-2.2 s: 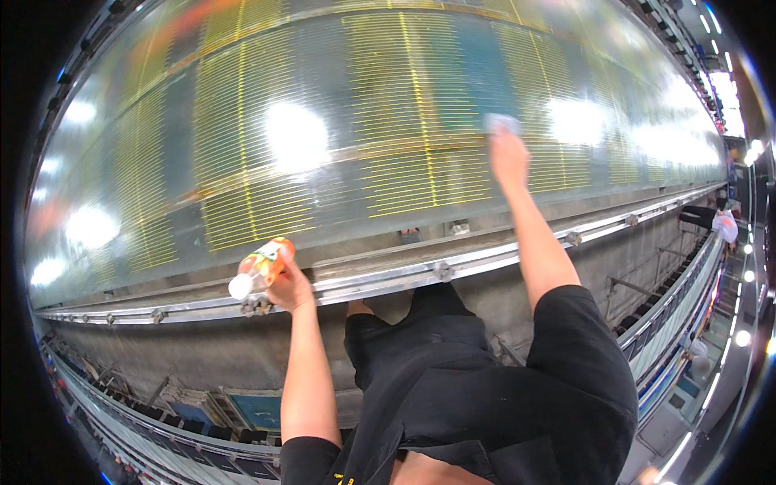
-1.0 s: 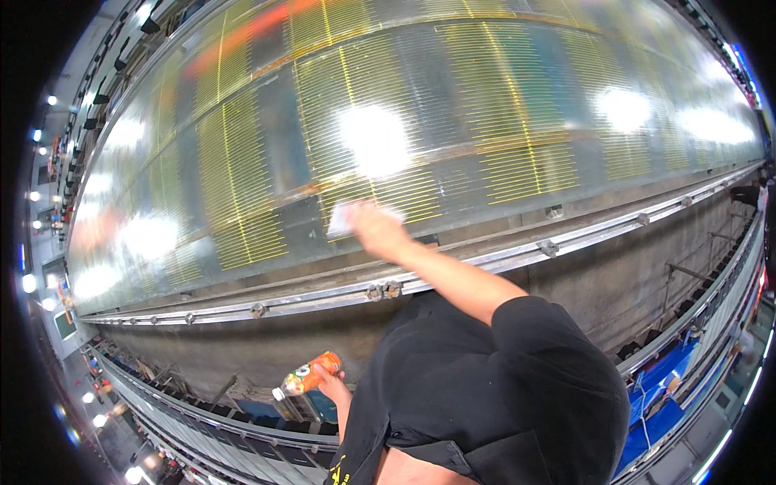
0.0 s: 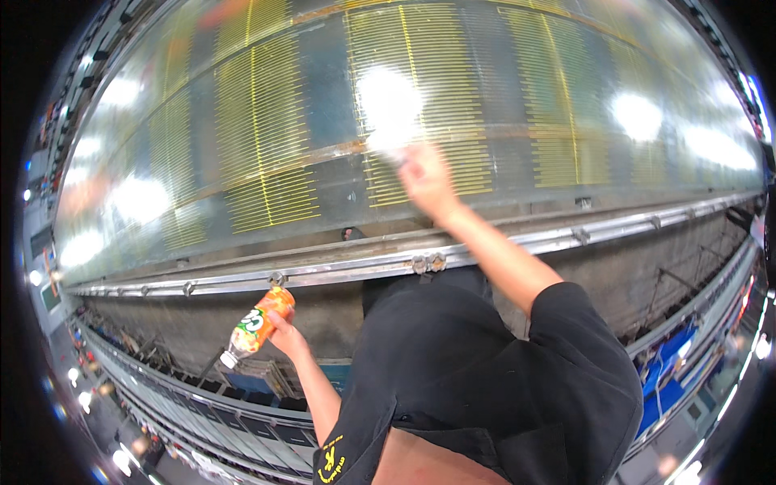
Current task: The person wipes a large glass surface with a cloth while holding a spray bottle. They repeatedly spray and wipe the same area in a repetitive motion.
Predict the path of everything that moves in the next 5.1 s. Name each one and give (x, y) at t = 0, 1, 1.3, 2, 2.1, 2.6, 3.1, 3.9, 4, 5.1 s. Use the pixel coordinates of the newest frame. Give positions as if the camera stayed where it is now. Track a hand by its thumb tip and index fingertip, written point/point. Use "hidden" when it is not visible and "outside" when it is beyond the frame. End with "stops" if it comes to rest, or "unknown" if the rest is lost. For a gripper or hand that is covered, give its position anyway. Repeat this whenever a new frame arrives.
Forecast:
orange plastic bottle with white cap: (257, 326) (239, 264) (237, 274) (235, 268) stops
white wiping cloth: (393, 152) (478, 88) (443, 151) (426, 136) (490, 127) (410, 146) (495, 176) (426, 208) stops
left hand: (269, 310)/(265, 302) (254, 250)/(252, 250) (250, 261)/(250, 260) (247, 252)/(248, 254) (250, 255)/(253, 258) (252, 252)/(252, 253) stops
right hand: (404, 169)/(401, 153) (468, 91)/(477, 99) (443, 154)/(452, 156) (422, 147)/(428, 150) (478, 131)/(486, 136) (406, 157)/(407, 137) (489, 178)/(483, 161) (429, 192)/(430, 183) (422, 197)/(421, 189) (435, 211)/(415, 201)

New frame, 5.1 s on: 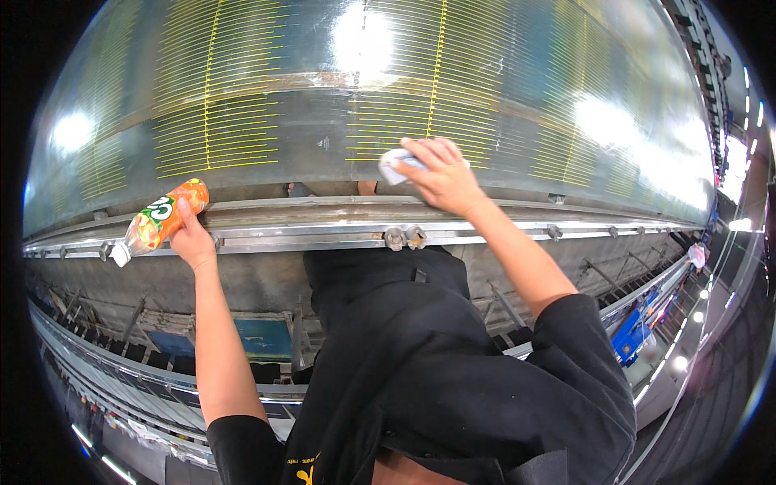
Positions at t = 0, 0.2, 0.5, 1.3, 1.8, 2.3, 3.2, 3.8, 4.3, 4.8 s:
orange plastic bottle with white cap: (161, 219) (161, 215) (161, 226) (171, 215) (175, 215) (176, 214) (171, 223) (169, 216) (168, 215) (164, 213)
white wiping cloth: (407, 164) (478, 62) (404, 136) (493, 2) (519, 11) (472, 1) outside outside outside (373, 64)
right hand: (418, 173)/(400, 158) (467, 75)/(469, 53) (421, 142)/(410, 115) (467, 10)/outside (496, 13)/(516, 2) (461, 16)/(464, 0) outside/(469, 1) outside (438, 25)/(439, 4) (397, 90)/(393, 65)

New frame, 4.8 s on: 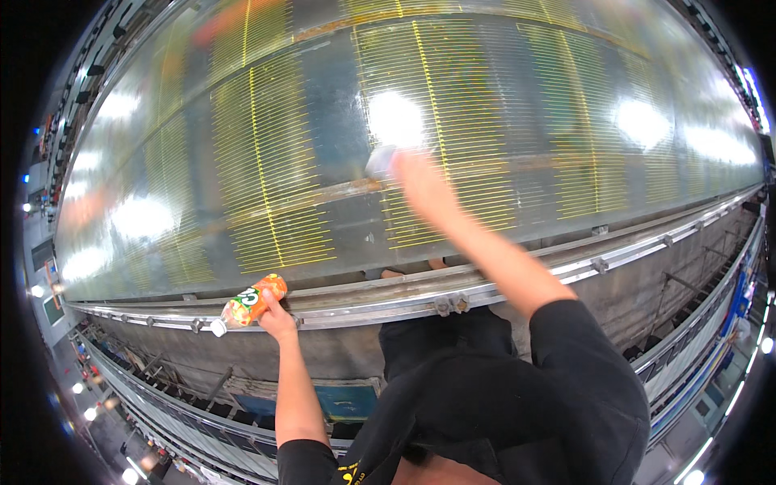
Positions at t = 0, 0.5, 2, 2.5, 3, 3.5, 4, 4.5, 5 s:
orange plastic bottle with white cap: (250, 303) (267, 281) (251, 273) (194, 316) (182, 313) (191, 314) (188, 317) stops
white wiping cloth: (388, 164) (486, 174) (384, 239) (307, 178) (277, 237) (274, 246) (273, 225) (283, 215) (272, 178)
left hand: (265, 291)/(265, 290) (280, 280)/(275, 281) (254, 283)/(259, 277) (206, 326)/(196, 311) (191, 306)/(191, 303) (197, 305)/(197, 306) (196, 305)/(194, 306) stops
right hand: (414, 179)/(403, 159) (474, 199)/(480, 173) (395, 242)/(386, 223) (306, 187)/(308, 160) (288, 248)/(275, 225) (287, 251)/(275, 230) (289, 229)/(271, 208) (299, 218)/(283, 196) (292, 191)/(274, 172)

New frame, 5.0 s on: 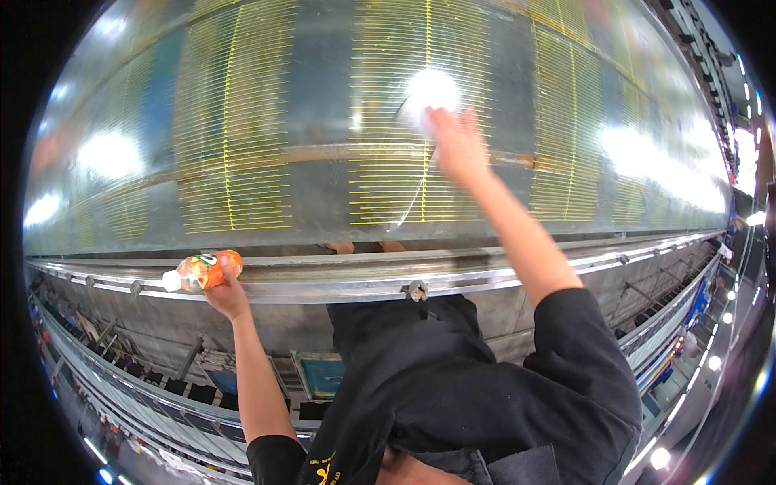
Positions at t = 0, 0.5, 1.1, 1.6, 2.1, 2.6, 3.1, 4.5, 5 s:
orange plastic bottle with white cap: (204, 270) (207, 270) (207, 259) (203, 262) (205, 267) (206, 261) (203, 262) (125, 260) (127, 260)
white wiping cloth: (424, 116) (451, 155) (486, 40) (484, 144) (467, 92) (343, 199) (296, 181) (281, 55) (236, 63)
left hand: (222, 254)/(213, 256) (226, 257)/(216, 259) (226, 248)/(216, 249) (223, 249)/(218, 254) (224, 249)/(220, 253) (222, 249)/(220, 253) (213, 259)/(213, 250) (133, 251)/(134, 252) (135, 252)/(137, 253)
right hand: (446, 140)/(434, 112) (458, 170)/(454, 142) (466, 59)/(475, 37) (490, 167)/(486, 139) (477, 115)/(477, 88) (378, 213)/(363, 186) (311, 204)/(309, 180) (271, 66)/(274, 35) (232, 88)/(232, 59)

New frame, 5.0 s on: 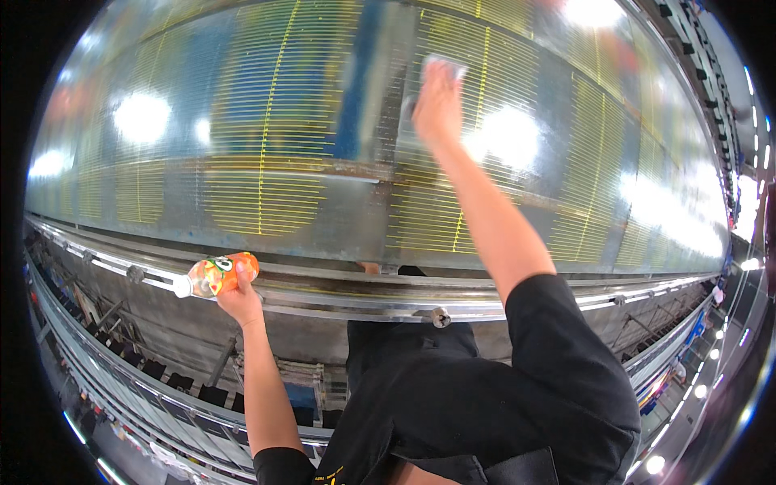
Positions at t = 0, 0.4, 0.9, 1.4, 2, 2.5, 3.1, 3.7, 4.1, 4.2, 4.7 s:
white wiping cloth: (440, 79) (422, 72) (393, 84) (410, 213) (497, 177) (519, 172) (449, 202) (463, 218) (384, 186) (393, 228) (338, 247)
right hand: (427, 103)/(436, 73) (417, 90)/(424, 61) (394, 102)/(396, 71) (416, 220)/(399, 193) (491, 185)/(494, 155) (502, 179)/(512, 152) (434, 220)/(448, 187) (464, 223)/(480, 201) (393, 210)/(389, 182) (407, 246)/(392, 218) (354, 241)/(328, 220)

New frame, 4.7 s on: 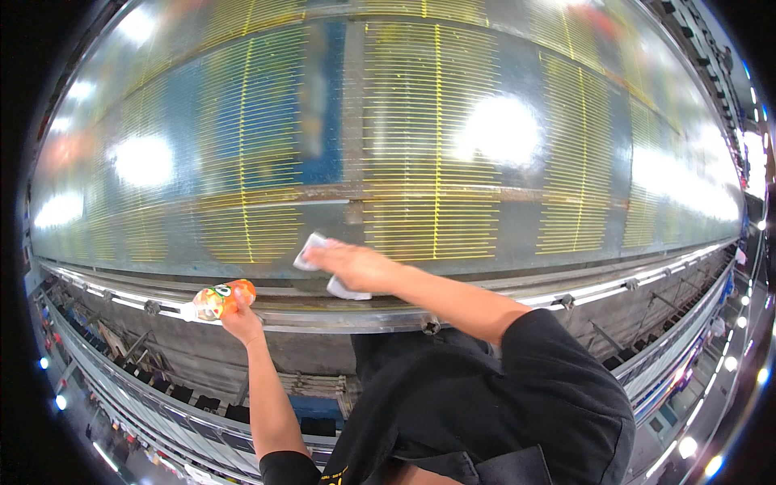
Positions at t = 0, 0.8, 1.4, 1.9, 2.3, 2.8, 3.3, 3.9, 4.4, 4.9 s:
orange plastic bottle with white cap: (219, 301) (195, 358) (132, 294) (138, 286) (138, 289) (136, 287) (136, 288) (136, 291) (135, 289) (134, 281)
white wiping cloth: (326, 262) (508, 197) (243, 224) (260, 158) (223, 213) (207, 151) (214, 118) (226, 114) (234, 126) (294, 204)
left hand: (234, 286)/(233, 288) (204, 349)/(200, 340) (139, 288)/(141, 284) (144, 278)/(147, 278) (145, 281)/(148, 280) (144, 281)/(147, 280) (145, 281)/(147, 278) (143, 282)/(147, 282) (144, 281)/(146, 281) (143, 273)/(144, 273)
right hand: (342, 255)/(314, 237) (512, 201)/(522, 173) (245, 221)/(242, 201) (262, 142)/(262, 115) (232, 213)/(217, 190) (215, 131)/(206, 107) (220, 98)/(224, 72) (235, 111)/(222, 88) (239, 128)/(225, 105) (295, 206)/(284, 181)

